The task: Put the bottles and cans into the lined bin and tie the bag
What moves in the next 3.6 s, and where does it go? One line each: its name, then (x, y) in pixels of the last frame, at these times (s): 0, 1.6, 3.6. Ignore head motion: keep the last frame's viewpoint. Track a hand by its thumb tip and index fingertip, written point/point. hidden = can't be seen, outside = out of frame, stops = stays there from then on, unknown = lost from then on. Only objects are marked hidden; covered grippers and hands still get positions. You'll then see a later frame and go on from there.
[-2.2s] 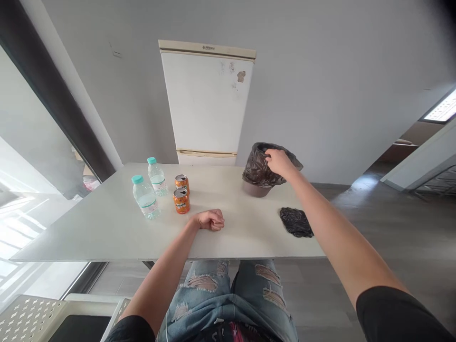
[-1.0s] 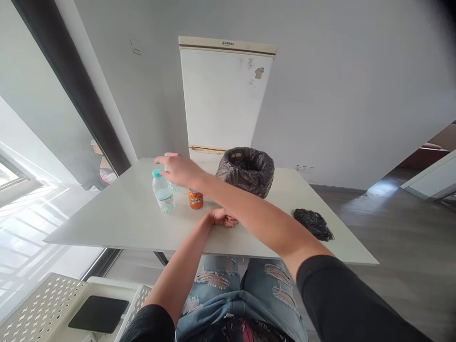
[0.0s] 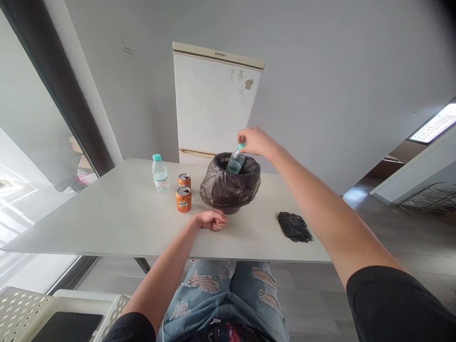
clear bottle with teal cap: (236, 161) (245, 172) (245, 172)
clear bottle with teal cap: (160, 175) (161, 176) (230, 165)
right hand: (240, 154)/(239, 146) (158, 161)/(154, 160) (185, 198)/(179, 194)

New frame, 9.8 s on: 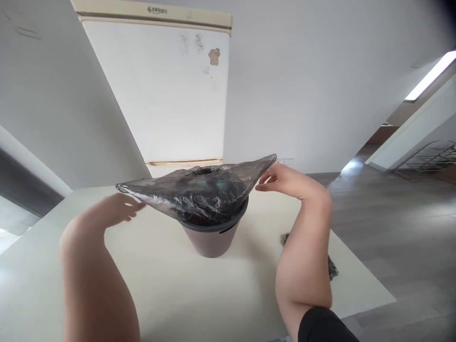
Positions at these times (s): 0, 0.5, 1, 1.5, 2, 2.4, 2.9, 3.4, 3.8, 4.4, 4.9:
translucent black bin bag: (209, 193) (208, 196) (208, 187) (207, 201) (210, 201) (208, 204) (207, 203) (206, 205) (205, 206) (206, 207) (208, 208)
right hand: (258, 184)/(256, 176) (249, 166)/(249, 169) (271, 152)/(271, 153) (238, 149)/(234, 159) (218, 166)/(213, 171) (210, 195)/(215, 185) (216, 171)/(228, 168) (201, 188)/(215, 183) (212, 192)/(215, 184) (222, 194)/(225, 192) (220, 185)/(216, 195)

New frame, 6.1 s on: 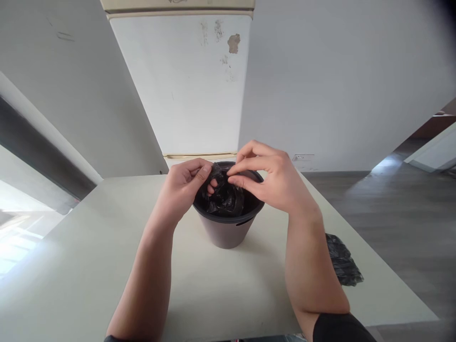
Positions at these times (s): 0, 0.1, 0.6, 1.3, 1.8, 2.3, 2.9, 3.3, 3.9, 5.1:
translucent black bin bag: (226, 195) (226, 195) (226, 185) (225, 192) (224, 194) (228, 196) (226, 195) (228, 190) (226, 188) hidden
left hand: (219, 169)/(218, 174) (225, 174)/(222, 174) (210, 166)/(207, 178) (220, 166)/(216, 166) (215, 164)/(211, 160) (226, 174)/(225, 178) (224, 166)/(225, 175) (205, 168)/(209, 168) (204, 171)/(203, 163) (214, 181)/(213, 180)
right hand: (233, 177)/(230, 174) (229, 182)/(222, 168) (245, 156)/(245, 167) (222, 157)/(226, 167) (218, 181)/(225, 171) (228, 166)/(237, 166) (227, 169)/(227, 179) (240, 168)/(247, 180) (233, 189)/(231, 165) unknown

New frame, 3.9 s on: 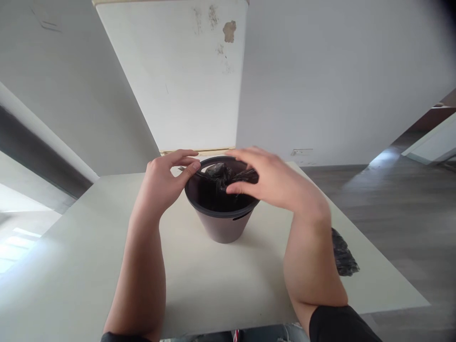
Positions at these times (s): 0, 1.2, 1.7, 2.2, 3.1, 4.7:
translucent black bin bag: (223, 183) hidden (332, 258) (321, 239) (355, 271) (355, 271)
black plastic bin bag: (343, 255) (343, 255) (343, 255) (343, 255) (453, 294) (200, 177)
left hand: (200, 166)/(199, 158) (210, 176)/(209, 175) (210, 179)/(209, 178) (209, 180)/(208, 178) (208, 179)/(208, 177) (180, 151)/(182, 157)

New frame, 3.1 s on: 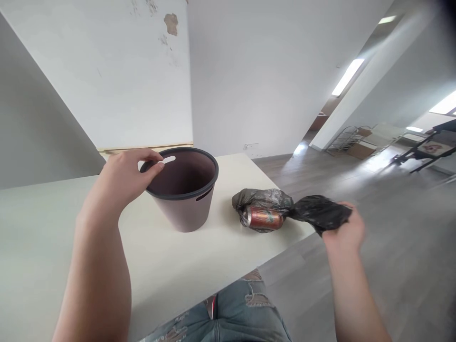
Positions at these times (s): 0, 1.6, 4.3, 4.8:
black plastic bin bag: (321, 213) (153, 158) hidden hidden
left hand: (164, 168)/(164, 166) (126, 132)/(129, 141) unknown
right hand: (340, 207)/(340, 208) (176, 140)/(178, 123) unknown

